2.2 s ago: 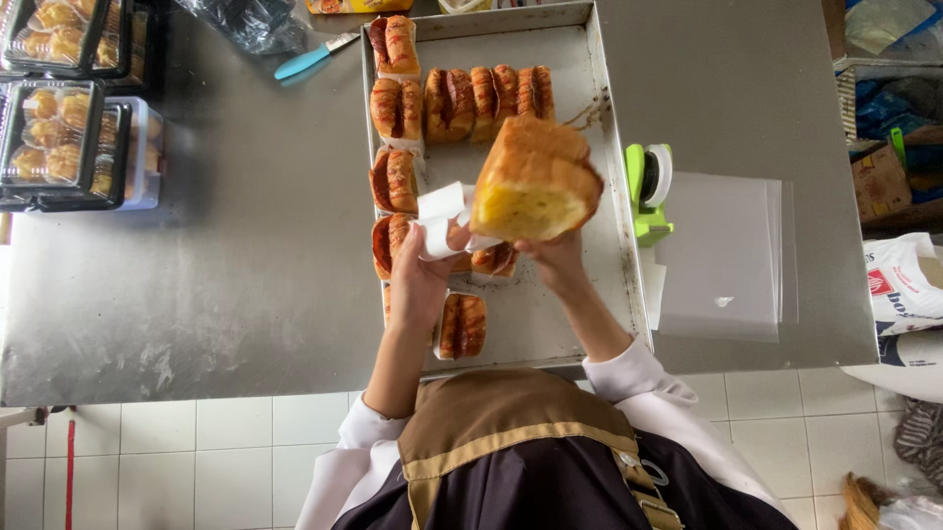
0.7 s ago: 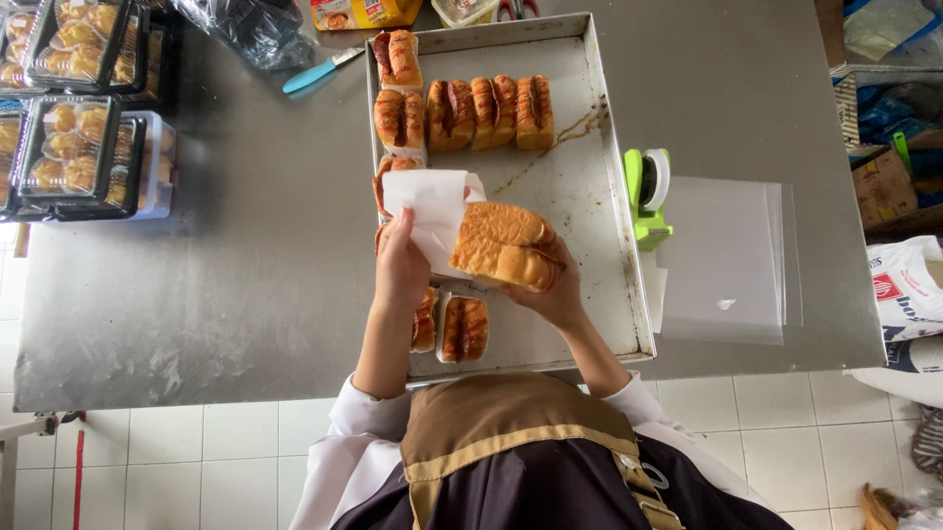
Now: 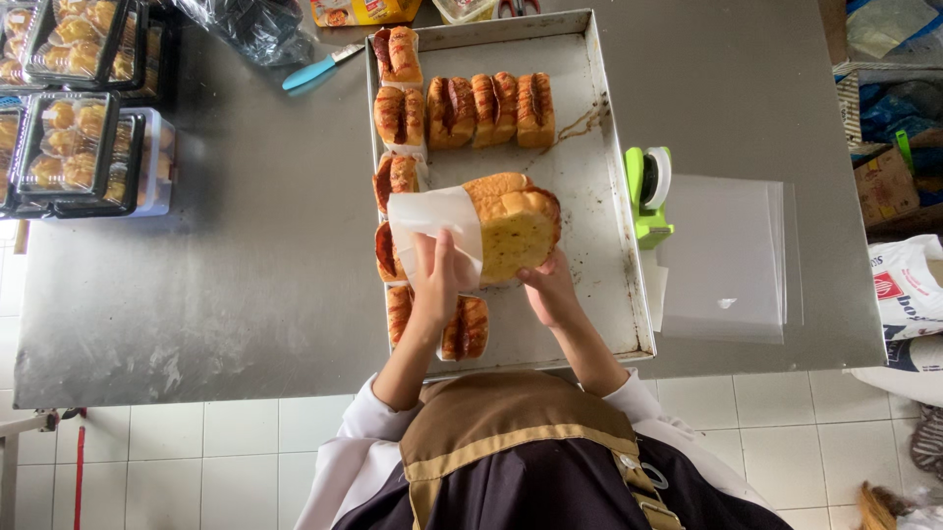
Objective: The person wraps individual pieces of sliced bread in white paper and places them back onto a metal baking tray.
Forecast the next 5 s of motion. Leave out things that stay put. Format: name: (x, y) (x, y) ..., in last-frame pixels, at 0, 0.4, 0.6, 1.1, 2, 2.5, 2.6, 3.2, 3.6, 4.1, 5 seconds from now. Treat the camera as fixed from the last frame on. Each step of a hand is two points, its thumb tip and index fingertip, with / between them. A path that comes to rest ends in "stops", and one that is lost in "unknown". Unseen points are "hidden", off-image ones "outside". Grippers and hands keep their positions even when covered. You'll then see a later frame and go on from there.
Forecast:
sauce-topped sliced bread with meat: (508, 228) (511, 213) (515, 203) (502, 219) (505, 230) (507, 214) (501, 221) (500, 230) (479, 211) (482, 227) (498, 258)
white paper wrapper: (432, 230) (437, 244) (435, 236) (433, 230) (432, 217) (443, 235) (443, 236) (484, 278) (489, 254) (509, 257) (547, 259)
left hand: (438, 234)/(434, 211) (448, 264)/(440, 258) (411, 245)/(435, 236) (417, 237)/(420, 212) (431, 237)/(398, 204) (472, 263)/(448, 234) (456, 258)/(415, 238) (477, 266)/(443, 184) (466, 234)/(438, 189) (485, 250)/(452, 209) (515, 320)/(438, 240)
right hand: (517, 272)/(510, 237) (524, 258)/(509, 214) (515, 256)/(503, 219) (504, 267)/(512, 231) (506, 275)/(521, 232) (517, 261)/(516, 222) (511, 266)/(515, 224) (524, 262)/(520, 219) (525, 247)/(534, 203) (550, 231)/(540, 206) (553, 218)/(535, 209)

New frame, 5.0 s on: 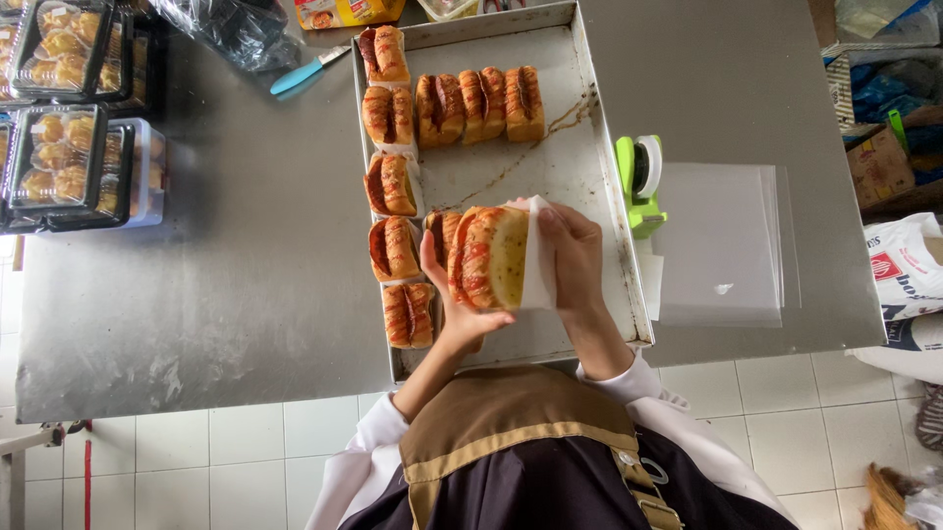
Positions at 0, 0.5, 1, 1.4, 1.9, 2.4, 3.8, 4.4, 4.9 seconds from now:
sauce-topped sliced bread with meat: (491, 258) (472, 267) (473, 270) (472, 274) (483, 272) (458, 279) (435, 263) (428, 261) (472, 305)
white paper wrapper: (539, 258) (522, 281) (519, 293) (515, 309) (509, 323) (485, 327) (465, 299) (476, 288) (517, 286)
left hand: (509, 320)/(430, 242) (487, 328)/(426, 229) (484, 328)/(427, 229) (470, 328)/(422, 216) (472, 328)/(447, 211) (388, 249)/(481, 215) (426, 245)/(462, 220) (389, 247)/(450, 202) (372, 315)/(431, 221)
right hand: (543, 216)/(525, 207) (525, 233)/(513, 226) (518, 237)/(523, 235) (528, 257)/(535, 257) (526, 282)/(494, 225) (493, 280)/(485, 255) (671, 234)/(676, 236) (660, 238)/(661, 241) (551, 212)/(555, 229)

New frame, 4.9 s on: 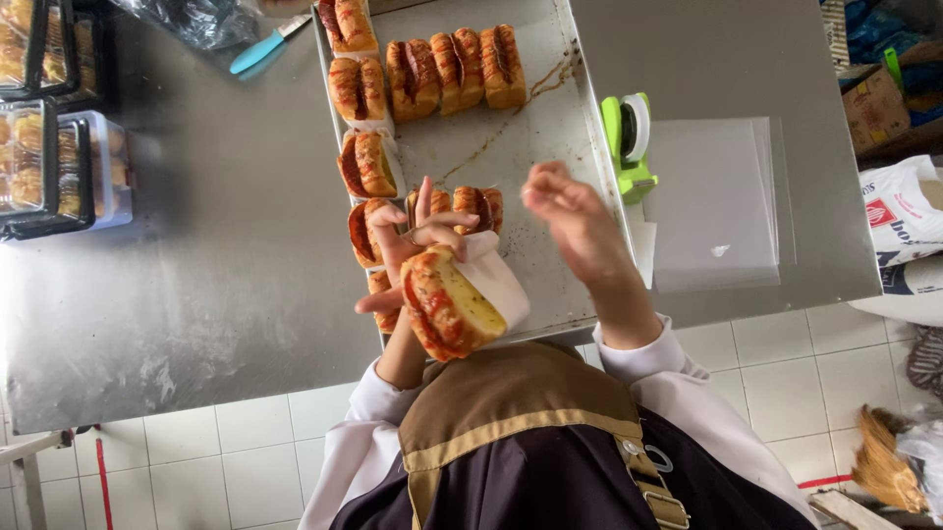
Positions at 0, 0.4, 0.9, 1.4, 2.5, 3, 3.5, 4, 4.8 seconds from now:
sauce-topped sliced bread with meat: (449, 303) (458, 308) (471, 310) (431, 304) (508, 288) (496, 292) stops
white paper wrapper: (497, 280) (489, 269) (493, 274) (474, 283) (502, 335) (492, 324) (497, 330) stops
white paper wrapper: hidden hidden hidden hidden hidden hidden hidden (657, 234) (463, 212)
left hand: (352, 315)/(406, 212) (373, 330)/(405, 231) (400, 350)/(417, 252) (338, 316)/(386, 215) (473, 237)/(481, 218) (341, 257)/(363, 226) (334, 268)/(352, 237) (356, 255)/(365, 236) (458, 225)/(466, 212)
right hand: (533, 192)/(538, 209) (485, 247)/(479, 259) (476, 246)/(478, 263) (488, 289)/(516, 272) (508, 304)/(495, 276) (511, 296)/(485, 272) (633, 208)/(635, 216) (648, 248)/(654, 246) (483, 259)/(465, 215)

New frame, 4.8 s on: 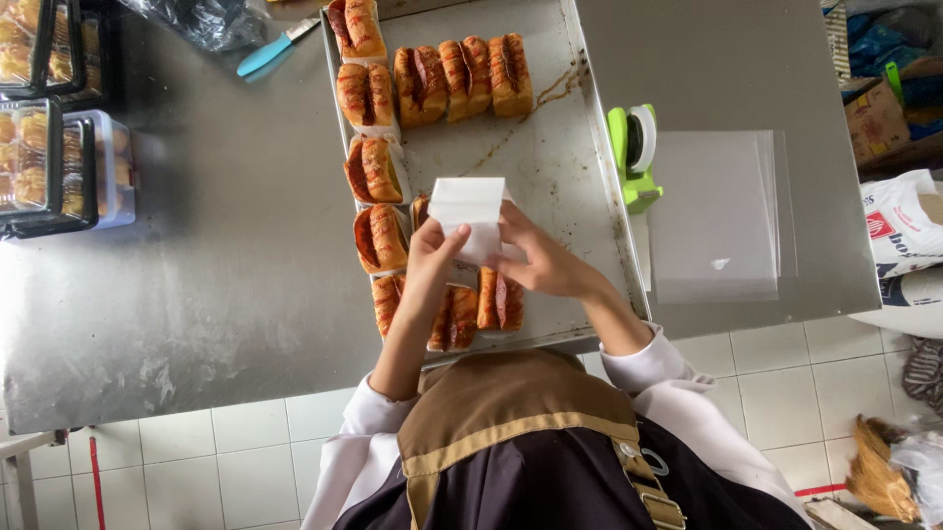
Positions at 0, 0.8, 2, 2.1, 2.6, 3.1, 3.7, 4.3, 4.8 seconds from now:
sauce-topped sliced bread with meat: (510, 75) (510, 72) (536, 79) (516, 103) (486, 150) (480, 150) (464, 190) (481, 178) (472, 188)
white paper wrapper: (467, 216) (369, 215) (405, 195) (416, 188) (410, 203) (404, 208) (386, 209) (420, 199) (416, 207)
left hand: (461, 229)/(469, 216) (354, 225)/(364, 230) (365, 212)/(374, 188) (376, 208)/(388, 180) (388, 209)/(410, 191) (387, 218)/(403, 202) (363, 198)/(371, 156) (379, 200)/(395, 200) (415, 213)/(368, 183)
right hand: (487, 264)/(470, 219) (493, 109)/(535, 81) (533, 128)/(561, 76) (520, 153)/(524, 94) (491, 200)/(484, 154) (475, 202)/(465, 171) (476, 234)/(478, 185) (484, 224)/(494, 168) (480, 231)/(491, 169)

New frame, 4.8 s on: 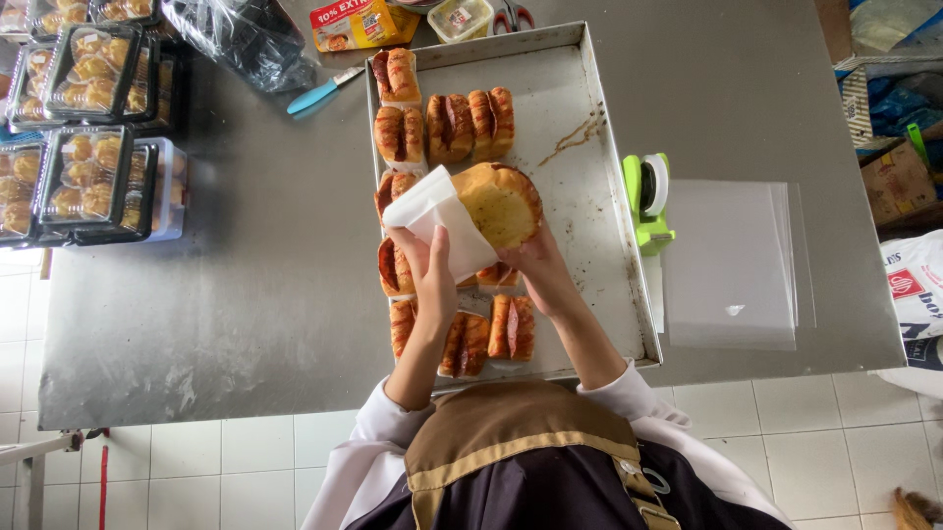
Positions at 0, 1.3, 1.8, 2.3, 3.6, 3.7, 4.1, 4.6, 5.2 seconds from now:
sauce-topped sliced bread with meat: (492, 208) (491, 217) (505, 222) (541, 201) (505, 238) (507, 238) (506, 241) (482, 223) (481, 232)
white paper wrapper: (439, 224) (440, 237) (466, 230) (493, 203) (487, 274) (488, 275) (490, 281) (497, 264) (511, 258)
left hand: (438, 229)/(397, 200) (427, 235)/(405, 217) (455, 241)/(425, 224) (457, 255)/(464, 253) (492, 265)/(453, 229) (486, 268)/(453, 234) (484, 270)/(452, 238) (472, 240)/(432, 197) (486, 264)/(421, 228)
right hand: (497, 249)/(510, 194) (492, 257)/(498, 210) (494, 255)/(492, 222) (520, 246)/(535, 196) (519, 274)/(525, 230) (520, 274)/(522, 229) (523, 277)/(528, 229) (539, 242)/(537, 196) (548, 217)/(544, 215)

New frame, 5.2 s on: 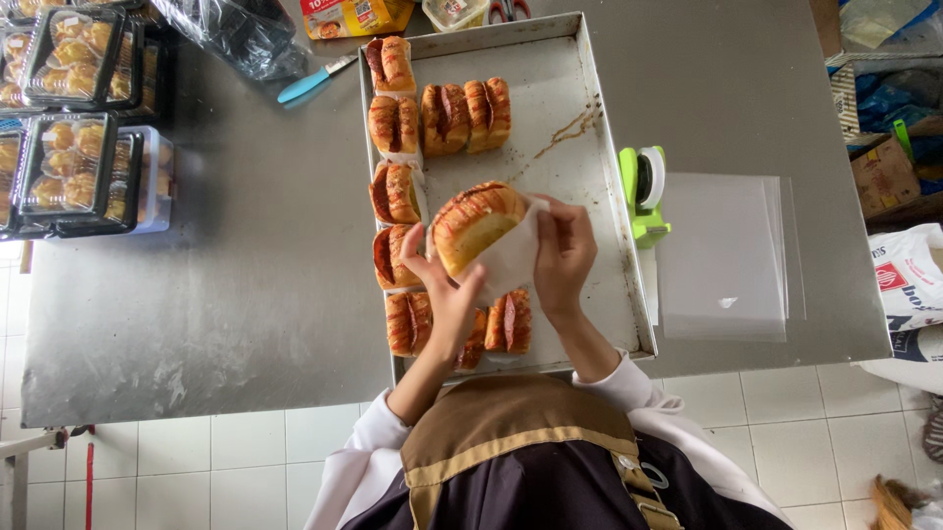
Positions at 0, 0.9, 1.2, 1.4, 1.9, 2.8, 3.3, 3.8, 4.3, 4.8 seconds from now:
sauce-topped sliced bread with meat: (477, 230) (488, 260) (484, 269) (483, 273) (487, 282) (487, 292) (486, 312) (476, 303) (488, 308) (488, 274)
white paper wrapper: (508, 256) (529, 273) (522, 287) (526, 294) (532, 308) (531, 315) (534, 320) (516, 345) (522, 351) (504, 332)
left hand: (483, 263)/(417, 225) (518, 334)/(477, 243) (498, 340)/(460, 215) (500, 341)/(447, 212) (501, 348)/(445, 223) (489, 354)/(440, 228) (487, 386)/(449, 245) (464, 358)/(450, 230) (466, 359)/(459, 230) (465, 342)/(487, 218)
right hand: (545, 215)/(541, 213) (540, 219)/(526, 215) (535, 223)/(531, 214) (532, 229)/(528, 229) (540, 258)/(529, 247) (538, 260)/(532, 249) (546, 266)/(552, 278) (552, 287)/(534, 282) (548, 292)/(521, 272) (537, 286)/(504, 259)

